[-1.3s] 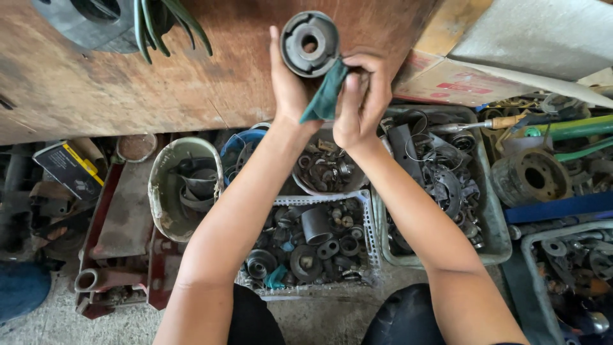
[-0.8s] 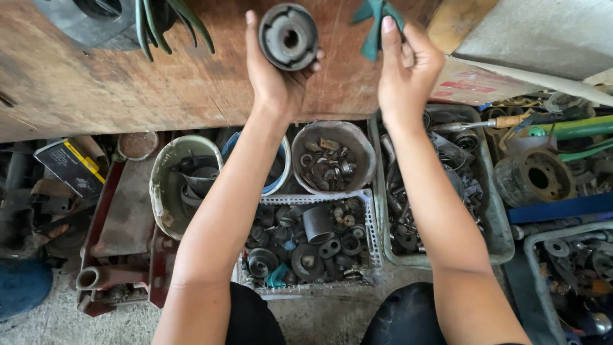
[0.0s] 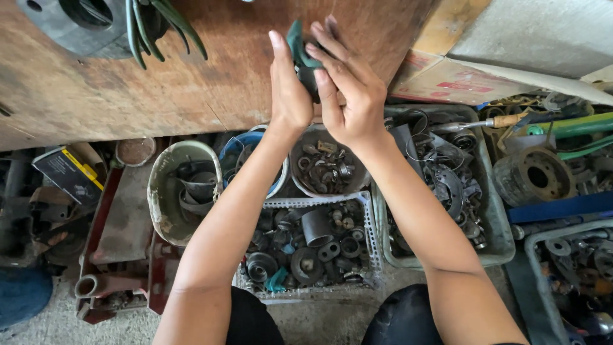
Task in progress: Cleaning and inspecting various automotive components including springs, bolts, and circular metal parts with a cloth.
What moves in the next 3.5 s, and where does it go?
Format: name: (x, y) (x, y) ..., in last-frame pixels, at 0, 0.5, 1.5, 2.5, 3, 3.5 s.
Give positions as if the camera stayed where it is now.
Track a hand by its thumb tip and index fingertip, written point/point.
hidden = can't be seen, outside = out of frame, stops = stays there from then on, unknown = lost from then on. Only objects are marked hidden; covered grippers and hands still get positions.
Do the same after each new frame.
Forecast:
round gray metal bushing: (308, 77) (308, 61) (324, 62) (304, 16) (342, 29) (334, 65)
teal cloth: (302, 48) (306, 47) (338, 26) (349, 16) (397, 4) (354, 14)
left hand: (276, 42)/(313, 61) (271, 21)/(309, 42) (295, 27)/(326, 30) (304, 27)/outside (361, 52)/outside (355, 98)/outside
right hand: (317, 70)/(308, 48) (317, 73)/(318, 55) (356, 50)/(350, 35) (359, 51)/(353, 29) (408, 31)/(398, 14) (354, 56)/(345, 38)

